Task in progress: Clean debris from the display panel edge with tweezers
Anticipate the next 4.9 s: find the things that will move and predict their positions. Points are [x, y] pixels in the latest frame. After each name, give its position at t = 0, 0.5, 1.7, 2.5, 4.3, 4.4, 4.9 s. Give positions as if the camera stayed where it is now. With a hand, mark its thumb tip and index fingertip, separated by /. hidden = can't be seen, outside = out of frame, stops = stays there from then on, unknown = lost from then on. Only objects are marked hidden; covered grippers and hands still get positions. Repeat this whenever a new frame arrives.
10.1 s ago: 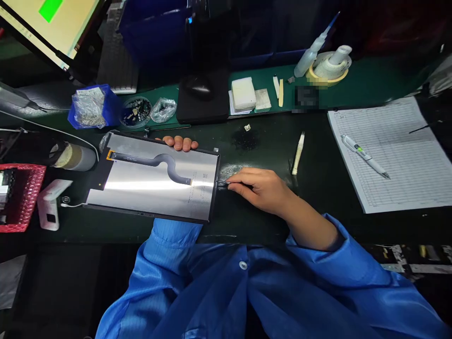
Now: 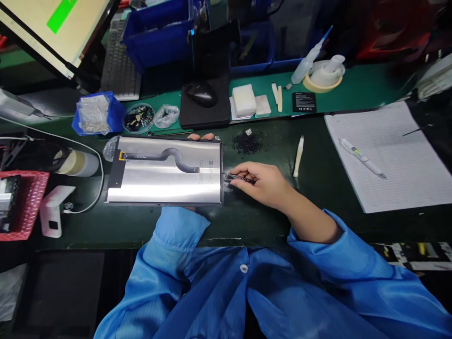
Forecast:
left hand: [176, 146]/[198, 138] [178, 145]/[198, 139] [173, 146]/[194, 140] [168, 147]/[191, 140] [169, 146]/[188, 139] [176, 142]/[193, 139] [177, 136]/[199, 134]
right hand: [234, 179]/[230, 175] [235, 180]/[230, 179] [235, 181]/[229, 180] [233, 184]/[228, 179] [234, 184]/[226, 183] [234, 183]/[226, 183] [233, 188]/[226, 184]

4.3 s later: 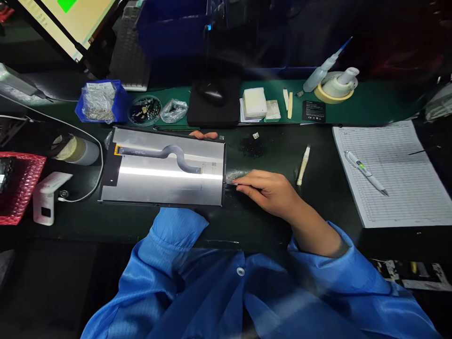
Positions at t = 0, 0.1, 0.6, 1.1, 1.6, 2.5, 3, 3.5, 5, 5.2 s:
left hand: [176, 143]/[197, 138] [184, 139]/[202, 138] [186, 133]/[208, 134] [191, 131]/[210, 133] [186, 132]/[208, 134] [185, 134]/[203, 137] [183, 136]/[202, 137] [184, 135]/[205, 137] [179, 137]/[200, 137] [179, 137]/[201, 137]

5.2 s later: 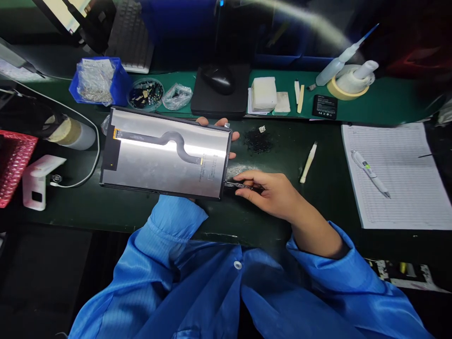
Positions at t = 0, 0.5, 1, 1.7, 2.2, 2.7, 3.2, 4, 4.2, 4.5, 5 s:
left hand: [183, 123]/[207, 124] [182, 125]/[204, 124] [182, 126]/[204, 123] [181, 129]/[203, 123] [180, 130]/[202, 123] [179, 130]/[202, 123] [179, 130]/[201, 124] stops

